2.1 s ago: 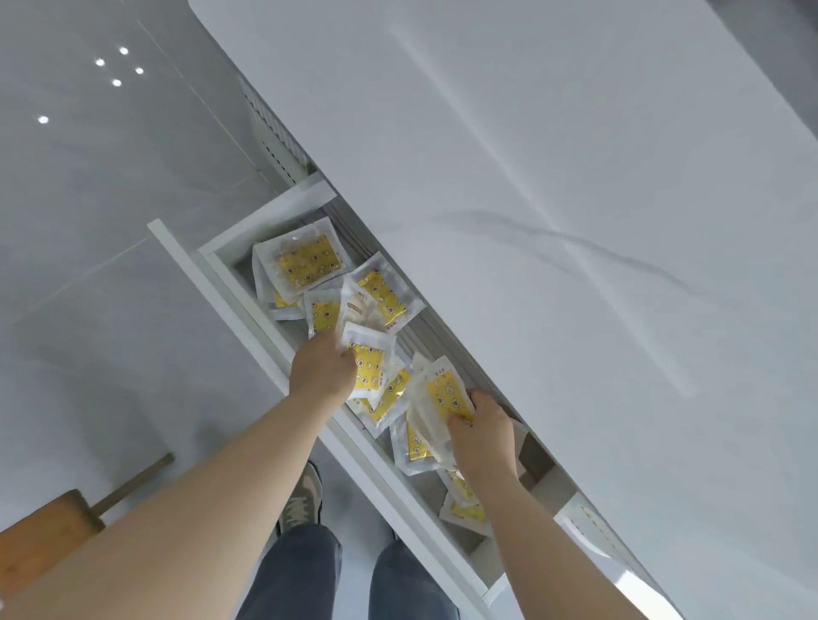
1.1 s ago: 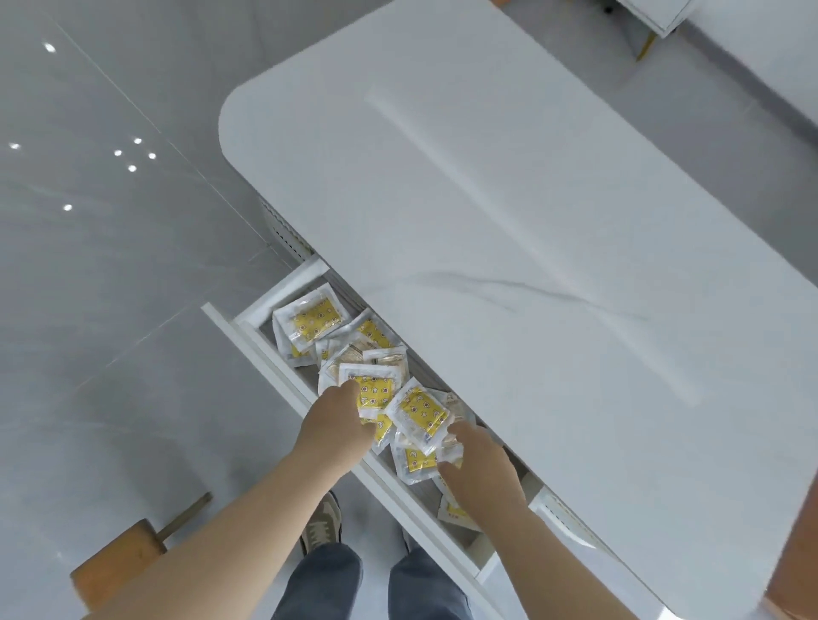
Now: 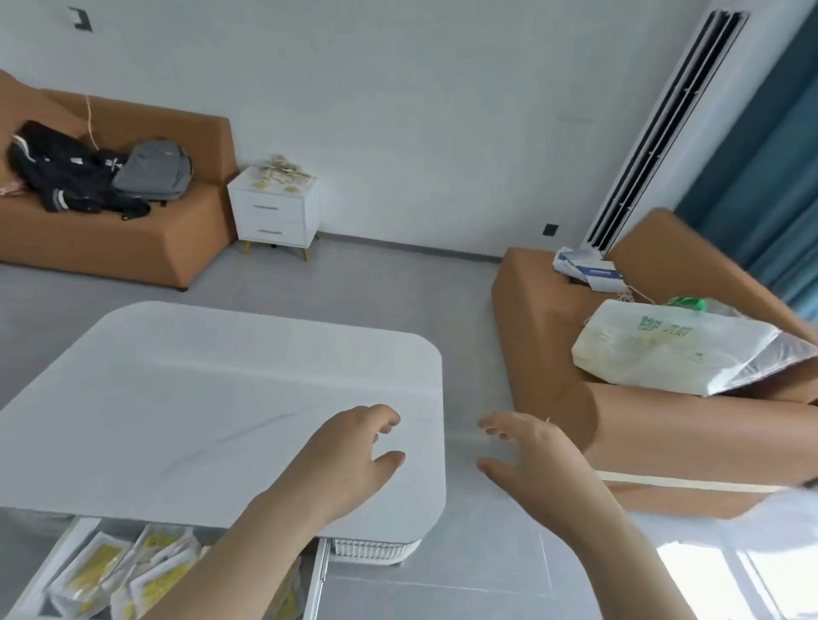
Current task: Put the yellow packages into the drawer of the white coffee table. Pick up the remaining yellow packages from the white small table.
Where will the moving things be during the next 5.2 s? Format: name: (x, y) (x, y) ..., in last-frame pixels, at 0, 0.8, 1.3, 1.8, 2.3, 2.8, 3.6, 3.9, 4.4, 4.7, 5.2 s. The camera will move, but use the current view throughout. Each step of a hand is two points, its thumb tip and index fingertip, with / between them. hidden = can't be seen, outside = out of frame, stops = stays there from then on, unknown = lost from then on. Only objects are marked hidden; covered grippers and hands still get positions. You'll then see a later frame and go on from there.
left hand: (404, 443)/(404, 410) (613, 281)/(611, 261) (611, 223)/(607, 210) (565, 186)/(560, 178) (503, 154)/(499, 150) (455, 135)/(449, 132) (346, 115)/(341, 114) (324, 111)/(319, 110) (287, 115)/(283, 115) (262, 117)/(260, 118) (255, 127)/(253, 129)
right hand: (479, 459)/(474, 420) (655, 299)/(652, 276) (641, 230)/(639, 216) (590, 188)/(585, 178) (522, 156)/(518, 151) (470, 135)/(465, 131) (364, 117)/(359, 115) (341, 112)/(337, 111) (310, 117)/(307, 116) (291, 120)/(290, 121) (287, 126)/(288, 128)

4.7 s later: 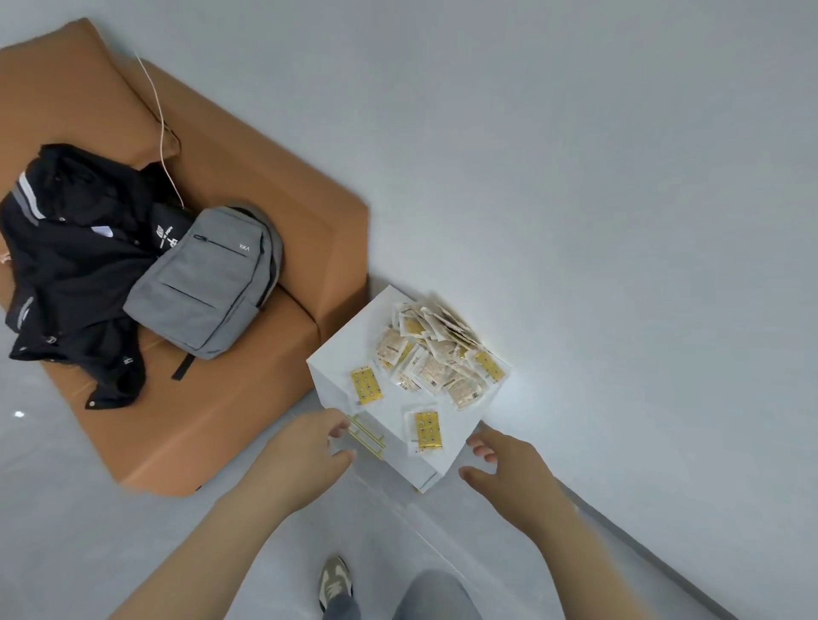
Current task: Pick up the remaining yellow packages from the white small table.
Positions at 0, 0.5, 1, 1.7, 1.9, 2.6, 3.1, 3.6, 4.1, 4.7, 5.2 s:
bunch of yellow packages: (366, 385) (366, 385) (366, 385) (369, 387) (369, 391) (379, 363) (389, 360) (384, 355) (378, 362) (369, 372) (362, 369)
bunch of yellow packages: (427, 430) (427, 430) (427, 430) (422, 423) (423, 425) (446, 397) (448, 406) (443, 408) (426, 411) (414, 389) (404, 393)
left hand: (352, 447)/(353, 423) (360, 364)/(361, 353) (370, 356)/(365, 344) (375, 393)/(369, 360) (368, 403)/(362, 367) (380, 365)/(372, 355) (392, 356)/(387, 344) (391, 356)/(380, 324) (386, 363)/(372, 340) (372, 375)/(362, 372) (367, 369)/(357, 366)
right hand: (462, 468)/(464, 442) (458, 385)/(465, 372) (444, 383)/(457, 376) (412, 416)/(434, 411) (413, 417)/(440, 409) (447, 388)/(452, 390) (446, 391)/(456, 389) (442, 391)/(458, 391) (425, 394)/(457, 390) (412, 376)/(421, 383) (399, 383)/(407, 383)

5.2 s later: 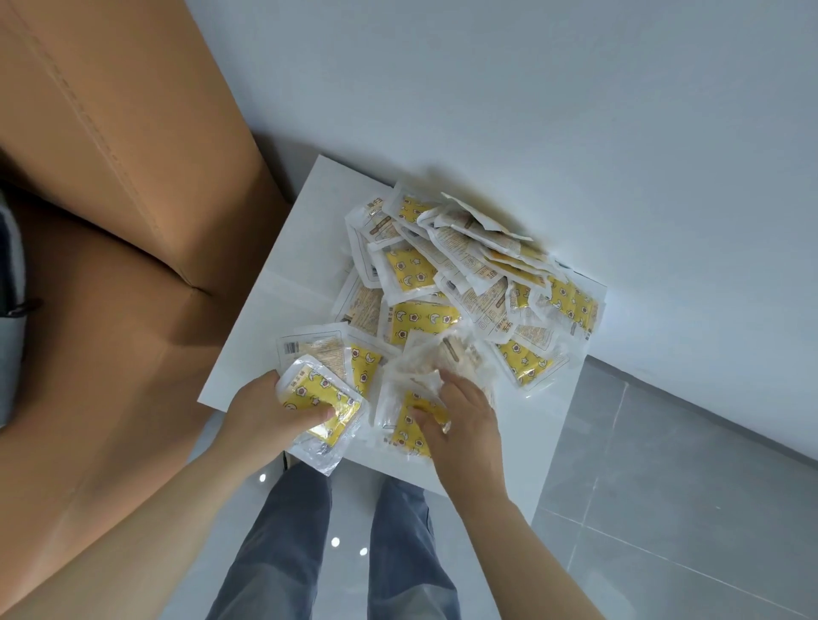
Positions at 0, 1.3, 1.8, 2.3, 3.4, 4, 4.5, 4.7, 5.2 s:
bunch of yellow packages: (326, 394) (324, 386) (275, 392) hidden hidden hidden hidden hidden hidden
bunch of yellow packages: (426, 407) (426, 371) (556, 465) hidden hidden hidden hidden hidden hidden
left hand: (340, 411)/(313, 396) (329, 392)/(317, 395) (255, 422)/(196, 461) unknown
right hand: (416, 407)/(429, 398) (436, 354)/(450, 350) (563, 449)/(599, 431) unknown

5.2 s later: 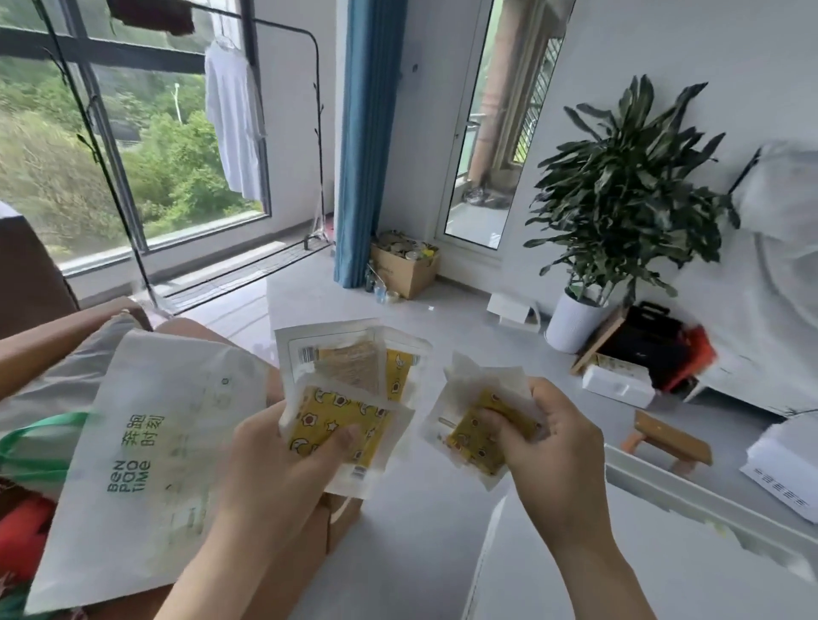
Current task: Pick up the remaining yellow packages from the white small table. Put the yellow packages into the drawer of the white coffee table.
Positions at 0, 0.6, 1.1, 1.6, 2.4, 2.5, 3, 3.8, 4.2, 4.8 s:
bunch of yellow packages: (348, 407) (489, 299) (518, 269) (576, 276) (653, 280) (661, 282) (728, 328) (779, 414) (736, 450) (699, 491)
bunch of yellow packages: (483, 422) (549, 342) (559, 310) (606, 316) (664, 319) (669, 320) (723, 370) (729, 428) (680, 454) (635, 488)
left hand: (364, 434)/(350, 438) (487, 310)/(489, 308) (512, 275)/(505, 276) (566, 276)/(560, 275) (644, 280)/(637, 277) (652, 282)/(646, 278) (720, 324)/(724, 325) (778, 409)/(778, 400) (739, 448)/(744, 440) (701, 487)/(706, 480)
right hand: (486, 419)/(497, 411) (554, 321)/(557, 308) (560, 288)/(567, 281) (612, 295)/(619, 291) (675, 298)/(680, 298) (680, 301)/(683, 298) (738, 356)/(743, 353) (744, 419)/(751, 415) (693, 447)/(699, 444) (648, 484)/(650, 486)

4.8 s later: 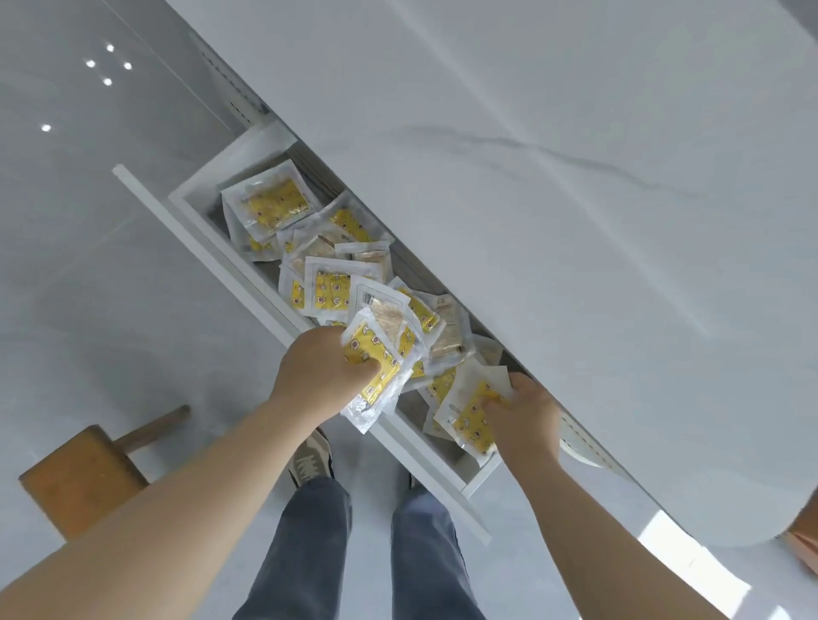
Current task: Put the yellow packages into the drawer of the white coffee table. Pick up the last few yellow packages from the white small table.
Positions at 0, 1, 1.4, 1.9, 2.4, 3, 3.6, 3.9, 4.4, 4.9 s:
bunch of yellow packages: (382, 352) (421, 342) (419, 352) (438, 369) (438, 369) (438, 369) hidden hidden hidden hidden
bunch of yellow packages: (476, 409) (449, 398) (450, 399) (452, 407) (452, 407) (452, 407) hidden hidden hidden hidden
left hand: (371, 359)/(349, 368) (414, 351)/(394, 353) (400, 353)/(379, 339) (431, 382)/(418, 350) unknown
right hand: (490, 403)/(490, 399) (487, 414)/(492, 387) (487, 417)/(490, 383) (555, 406)/(542, 365) unknown

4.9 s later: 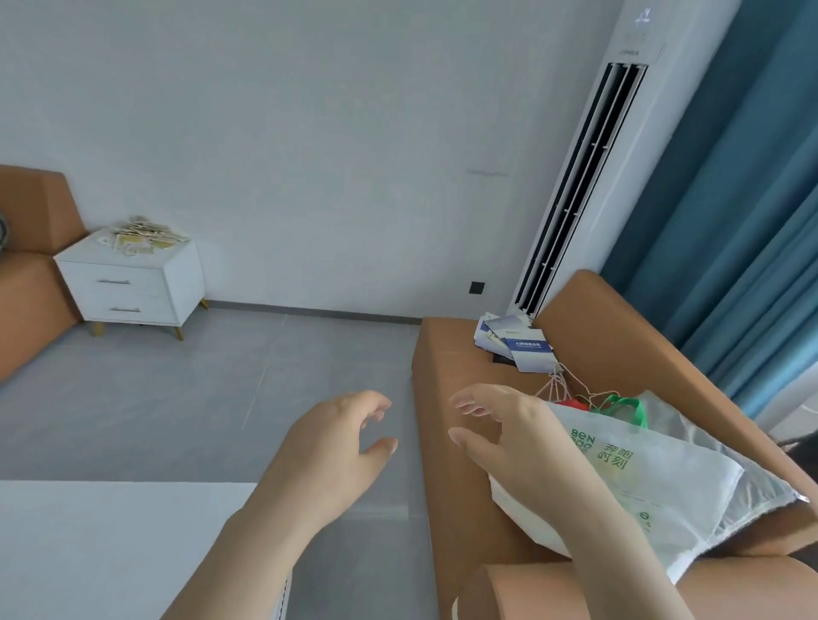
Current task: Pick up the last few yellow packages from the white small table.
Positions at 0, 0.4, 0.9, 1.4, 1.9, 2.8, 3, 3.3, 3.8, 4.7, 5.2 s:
left hand: (394, 431)/(391, 398) (386, 328)/(381, 310) (312, 244)/(308, 234) (283, 204)/(279, 198) (232, 183)/(227, 179) (124, 156)/(120, 154) (114, 155)/(110, 153) (93, 158)/(91, 157) (86, 168)/(83, 170) (121, 217)/(112, 221) (137, 240)/(120, 242)
right hand: (455, 429)/(448, 402) (433, 314)/(423, 299) (349, 234)/(343, 225) (308, 198)/(302, 192) (253, 177)/(248, 173) (153, 154)/(149, 153) (143, 151)/(139, 150) (127, 155)/(123, 153) (126, 165)/(124, 166) (162, 208)/(165, 210) (166, 231)/(173, 229)

